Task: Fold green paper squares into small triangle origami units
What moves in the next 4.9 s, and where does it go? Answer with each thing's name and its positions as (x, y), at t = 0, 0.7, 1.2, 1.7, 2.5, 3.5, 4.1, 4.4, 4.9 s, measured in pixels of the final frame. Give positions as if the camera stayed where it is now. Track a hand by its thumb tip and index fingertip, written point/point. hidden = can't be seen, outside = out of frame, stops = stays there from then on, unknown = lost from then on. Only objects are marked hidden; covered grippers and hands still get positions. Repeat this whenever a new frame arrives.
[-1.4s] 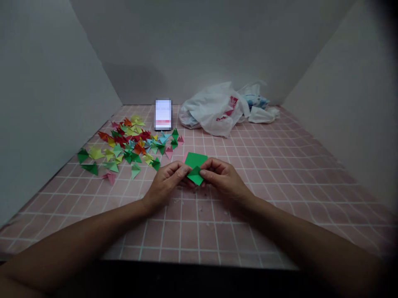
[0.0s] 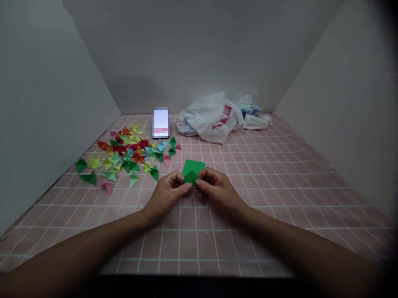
left hand: (194, 185)/(185, 187) (191, 184)/(182, 186) (191, 183)/(183, 183) (191, 183)/(185, 185) (193, 184)/(186, 184) (190, 185)/(186, 182) (190, 185)/(188, 182) (190, 184)/(189, 181) (187, 179)/(186, 174)
right hand: (193, 181)/(200, 183) (194, 182)/(201, 182) (194, 183)/(199, 183) (197, 178)/(201, 180) (198, 177)/(202, 179) (194, 186)/(198, 182) (196, 187)/(197, 186) stops

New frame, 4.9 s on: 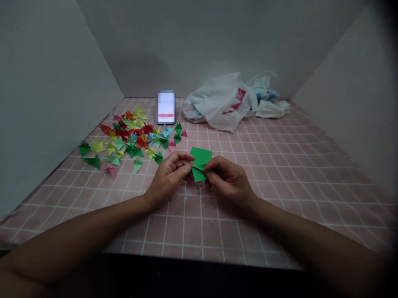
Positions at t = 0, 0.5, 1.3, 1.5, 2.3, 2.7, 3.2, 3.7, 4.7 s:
left hand: (194, 166)/(193, 160) (198, 168)/(193, 162) (197, 166)/(189, 163) (197, 167)/(189, 163) (200, 171)/(193, 164) (199, 171)/(193, 164) (193, 159)/(191, 158) (202, 169)/(195, 176) (199, 167)/(193, 178)
right hand: (206, 174)/(206, 175) (205, 176)/(203, 181) (203, 175)/(203, 173) (200, 173)/(203, 174) (200, 175)/(203, 170) (198, 173)/(206, 180) stops

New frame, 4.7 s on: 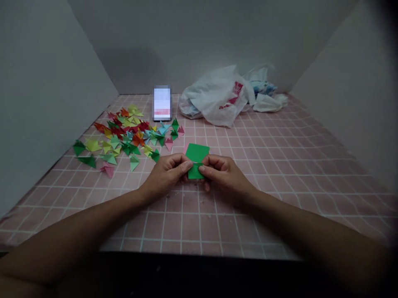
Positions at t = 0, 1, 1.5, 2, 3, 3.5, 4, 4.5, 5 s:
left hand: (196, 163)/(190, 174) (193, 166)/(189, 161) (196, 168)/(191, 165) (195, 168)/(192, 164) (197, 166)/(193, 155) (196, 170)/(193, 156) (193, 166)/(188, 153) (194, 166)/(189, 162) (193, 166)/(188, 167)
right hand: (196, 168)/(204, 175) (197, 167)/(205, 162) (198, 169)/(200, 165) (200, 168)/(202, 164) (201, 160)/(200, 160) (197, 165)/(203, 167) (197, 168)/(204, 172) stops

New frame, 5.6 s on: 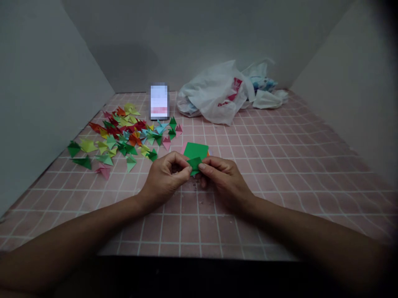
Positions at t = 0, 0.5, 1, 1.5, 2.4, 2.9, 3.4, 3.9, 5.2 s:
left hand: (191, 169)/(186, 170) (190, 170)/(187, 172) (192, 168)/(186, 165) (193, 168)/(184, 158) (194, 169)/(191, 166) (191, 167)/(188, 161) (193, 170)/(192, 166) (190, 168)/(188, 166) (192, 168)/(186, 160)
right hand: (198, 165)/(200, 177) (193, 168)/(200, 175) (193, 170)/(203, 175) (195, 166)/(203, 173) (194, 169)/(200, 170) (196, 172)/(196, 170) (197, 170)/(200, 166) (199, 171)/(202, 166) (201, 173)/(197, 176)

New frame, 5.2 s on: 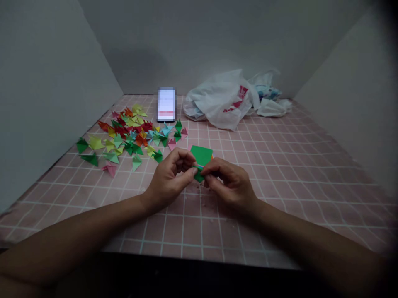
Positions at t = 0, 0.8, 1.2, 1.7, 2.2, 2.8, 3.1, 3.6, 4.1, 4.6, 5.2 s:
right hand: (206, 175)/(203, 178) (201, 171)/(208, 178) (202, 171)/(209, 180) (207, 162)/(208, 172) (201, 173)/(203, 173) (201, 171)/(205, 174) (202, 170)/(205, 173) (202, 169)/(205, 169) (204, 174)/(205, 171) (208, 164)/(206, 171) (203, 169)/(207, 173)

